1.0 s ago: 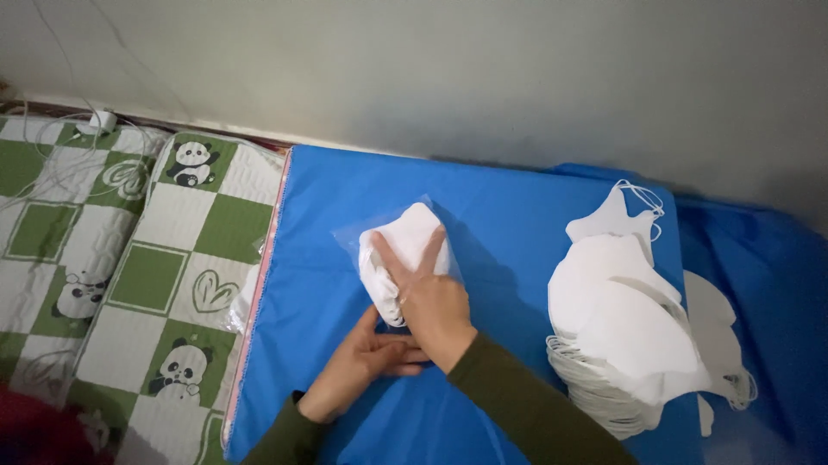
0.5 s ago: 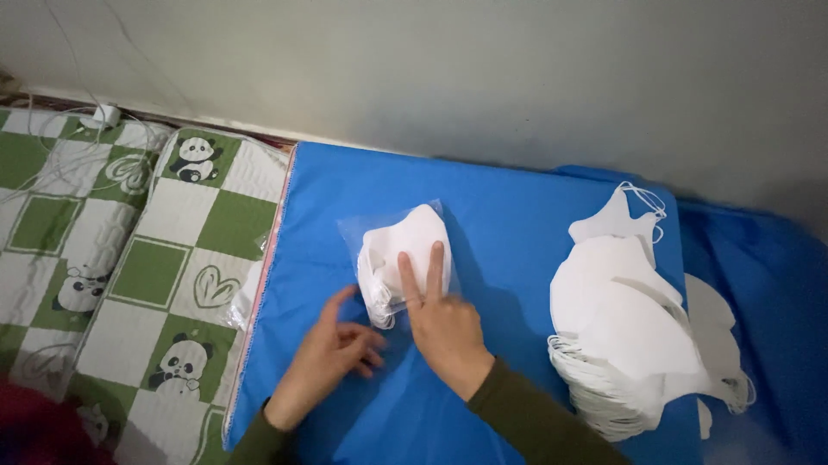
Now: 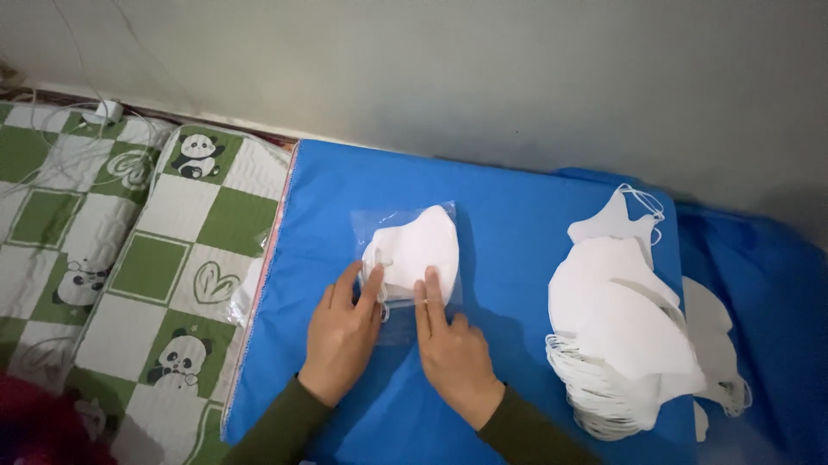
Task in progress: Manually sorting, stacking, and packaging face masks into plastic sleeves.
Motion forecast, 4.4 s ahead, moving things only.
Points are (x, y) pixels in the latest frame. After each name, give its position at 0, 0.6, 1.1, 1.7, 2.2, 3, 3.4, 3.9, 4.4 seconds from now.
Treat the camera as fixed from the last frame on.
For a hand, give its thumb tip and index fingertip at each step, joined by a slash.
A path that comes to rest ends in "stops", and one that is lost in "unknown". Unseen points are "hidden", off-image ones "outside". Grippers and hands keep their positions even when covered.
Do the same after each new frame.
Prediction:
white masks in a clear plastic sleeve: (410, 258) (410, 260) (417, 262) (422, 265) (425, 268) (419, 264) (419, 266) (417, 281) (422, 301)
left hand: (374, 303)/(379, 267) (379, 310)/(376, 274) (380, 304)/(382, 291) (391, 322)/(406, 301) (393, 359)/(397, 315) (381, 289)/(376, 296) (383, 291)/(375, 291) (396, 308)/(392, 287) (394, 336)/(409, 304)
right hand: (435, 321)/(424, 280) (436, 325)/(423, 287) (412, 364)/(404, 334) (460, 355)/(444, 319) (464, 335)/(463, 322) (463, 297)/(459, 301) (460, 298)/(456, 303) (465, 305)/(462, 305) (457, 325)/(463, 304)

